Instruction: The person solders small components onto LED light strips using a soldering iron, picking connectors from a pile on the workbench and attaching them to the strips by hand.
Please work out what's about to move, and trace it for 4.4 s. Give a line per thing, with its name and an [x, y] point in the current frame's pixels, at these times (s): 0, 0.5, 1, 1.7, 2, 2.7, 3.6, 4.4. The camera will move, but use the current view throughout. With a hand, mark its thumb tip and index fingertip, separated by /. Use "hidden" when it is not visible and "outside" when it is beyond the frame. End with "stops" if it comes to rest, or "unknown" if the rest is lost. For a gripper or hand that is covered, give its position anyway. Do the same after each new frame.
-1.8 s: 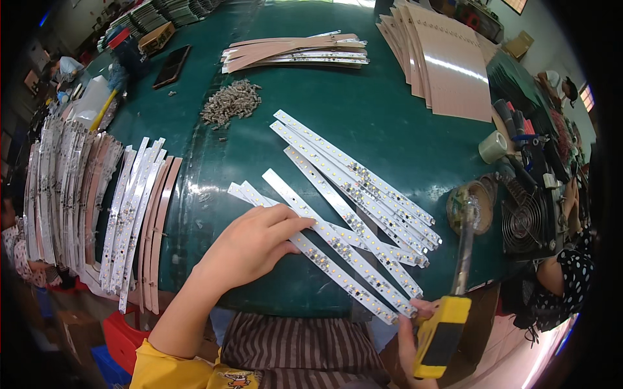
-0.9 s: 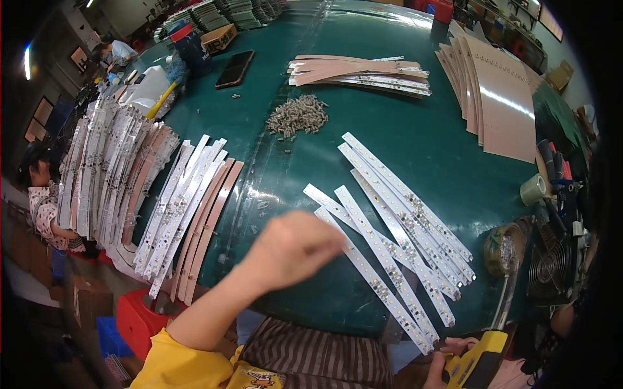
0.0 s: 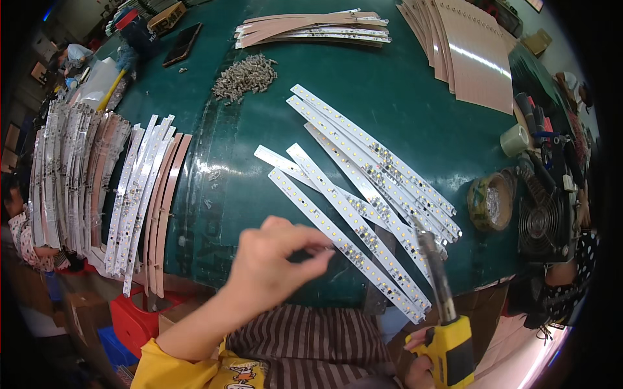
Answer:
yellow soldering gun: [451, 331] [436, 329] [415, 327] [420, 326] [420, 324] [448, 331] [445, 328] [431, 327]
white LED strip: [349, 249] [349, 249] [349, 249] [349, 249] [349, 249] [349, 249] [326, 253] [310, 245]
small grey component: [331, 248] [343, 252] [340, 252] [338, 253] [338, 252] [335, 253] [297, 247] [297, 247]
small grey component: hidden hidden hidden hidden hidden hidden [231, 107] [359, 231]
left hand: [324, 254]/[326, 240] [335, 258]/[333, 251] [332, 257]/[327, 254] [333, 257]/[330, 252] [335, 258]/[330, 253] [334, 261]/[329, 254] [227, 109]/[222, 108] [350, 236]/[350, 231]
right hand: [407, 351]/[422, 329] [395, 356]/[404, 346] [384, 357]/[388, 345] [388, 354]/[393, 341] [394, 351]/[397, 340] [406, 346]/[415, 337] [387, 332]/[400, 327] [377, 337]/[397, 317]

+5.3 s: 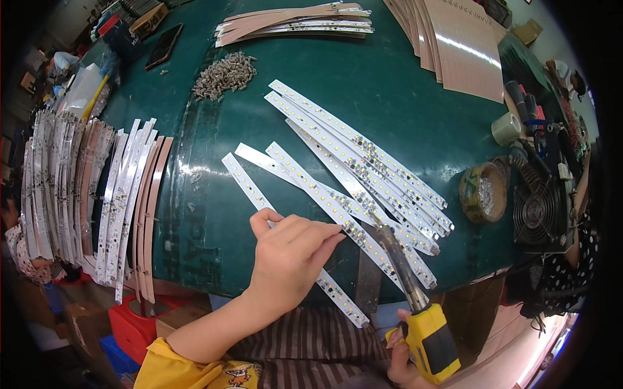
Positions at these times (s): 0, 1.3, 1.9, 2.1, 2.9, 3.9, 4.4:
yellow soldering gun: [425, 319] [445, 316] [469, 287] [468, 298] [417, 316] [423, 313] [425, 288]
white LED strip: [350, 227] [350, 227] [356, 223] [348, 226] [308, 242] stops
left hand: [332, 242]/[334, 232] [335, 240]/[332, 232] [305, 225]/[303, 212] [231, 133]/[226, 120] [258, 155]/[257, 146] [318, 209]/[313, 206] [317, 206]/[310, 201]
right hand: [389, 339]/[401, 312] [403, 346]/[396, 330] [424, 298]/[434, 285] [413, 310]/[419, 300] [367, 333]/[378, 321] [368, 332]/[377, 317] [388, 327]/[391, 302]

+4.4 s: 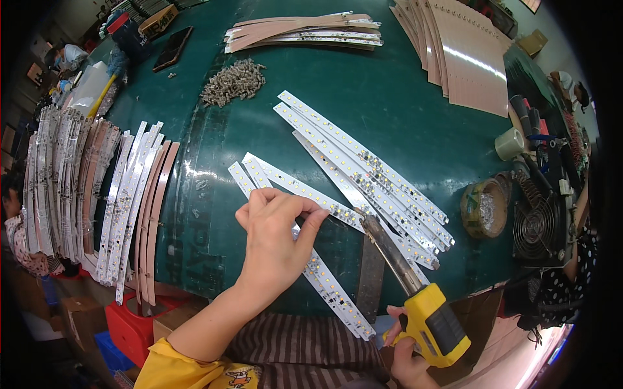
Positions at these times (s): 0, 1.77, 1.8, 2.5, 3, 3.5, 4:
yellow soldering gun: [423, 300] [417, 300] [414, 299] [407, 290] [413, 286] [415, 287] [457, 277]
left hand: [321, 217]/[314, 213] [316, 227]/[316, 219] [316, 227]/[316, 219] [317, 228]/[315, 221] [318, 228]/[316, 221] [320, 229]/[316, 222] [299, 223]/[302, 214]
right hand: [386, 337]/[390, 313] [395, 335]/[400, 314] [393, 334]/[398, 313] [395, 325]/[406, 303] [398, 324]/[405, 307] [394, 327]/[403, 306] [410, 305]/[446, 292]

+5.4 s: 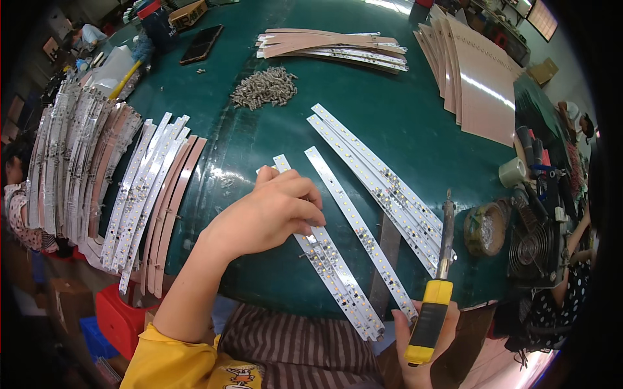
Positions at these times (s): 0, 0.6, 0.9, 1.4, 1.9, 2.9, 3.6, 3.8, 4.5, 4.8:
yellow soldering gun: [438, 292] [515, 269] [528, 218] [441, 295] [447, 301] [451, 307] [438, 312] [435, 315] [430, 318] [427, 319]
small grey component: hidden hidden hidden hidden hidden [259, 139] [355, 230] stops
left hand: [307, 233]/[319, 225] [281, 105]/[273, 100] [276, 106]/[273, 104] [277, 111]/[279, 109] [275, 127]/[277, 119] [259, 141]/[254, 136] [348, 239]/[351, 231] [346, 239]/[349, 231] [346, 232]/[344, 228] [349, 232]/[345, 229]
right hand: [395, 316]/[437, 299] [488, 299]/[500, 286] [497, 282]/[511, 253] [397, 319]/[433, 301] [410, 320]/[441, 307] [408, 320]/[441, 310] [396, 323]/[436, 308] [397, 322]/[432, 309] [394, 326]/[418, 313] [393, 326]/[420, 313]

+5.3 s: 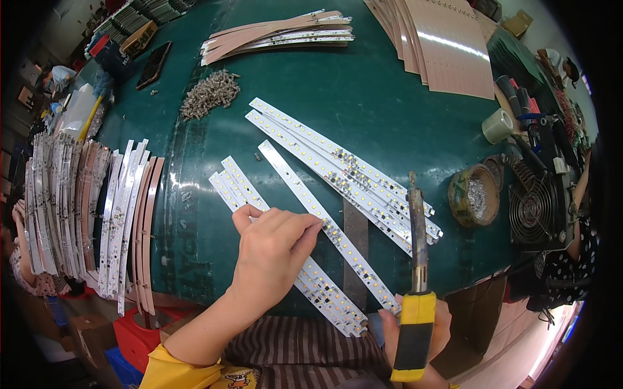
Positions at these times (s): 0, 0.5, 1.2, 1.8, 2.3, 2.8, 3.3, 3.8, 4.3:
yellow soldering gun: [419, 305] [415, 307] [448, 313] [422, 289] [420, 293] [427, 289] [438, 295] [459, 272] [433, 296]
white LED strip: [330, 228] [331, 231] [328, 228] [328, 228] [328, 228] [328, 228] [328, 228] [328, 224] [301, 246]
left hand: [313, 231]/[314, 225] [304, 234]/[313, 226] [309, 237]/[308, 229] [311, 239]/[309, 229] [314, 238]/[310, 233] [314, 239]/[311, 233] [313, 240]/[311, 233] [272, 229]/[264, 218] [246, 155]/[239, 154]
right hand: [383, 315]/[415, 299] [381, 315]/[416, 301] [399, 329]/[415, 310] [409, 326]/[416, 304] [408, 328]/[419, 307] [413, 326]/[420, 307] [387, 327]/[414, 303] [401, 310]/[424, 287] [379, 320]/[388, 307]

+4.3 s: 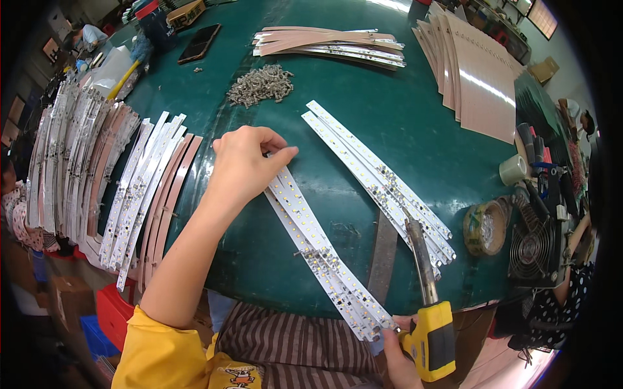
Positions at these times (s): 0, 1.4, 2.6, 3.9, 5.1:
yellow soldering gun: [434, 314] [432, 241] [458, 299] [439, 285] [444, 264]
white LED strip: [378, 194] [376, 194] [376, 217] stops
small grey component: [293, 153] [360, 196] [371, 220] [369, 218] [362, 219]
left hand: [289, 152]/[280, 150] [356, 203]/[353, 193] [365, 225]/[362, 219] [363, 221]/[357, 219] [351, 227]/[355, 217]
right hand: [382, 330]/[391, 319] [416, 284]/[443, 261] [428, 321]/[443, 307] [425, 323]/[445, 297] [414, 304]/[447, 285]

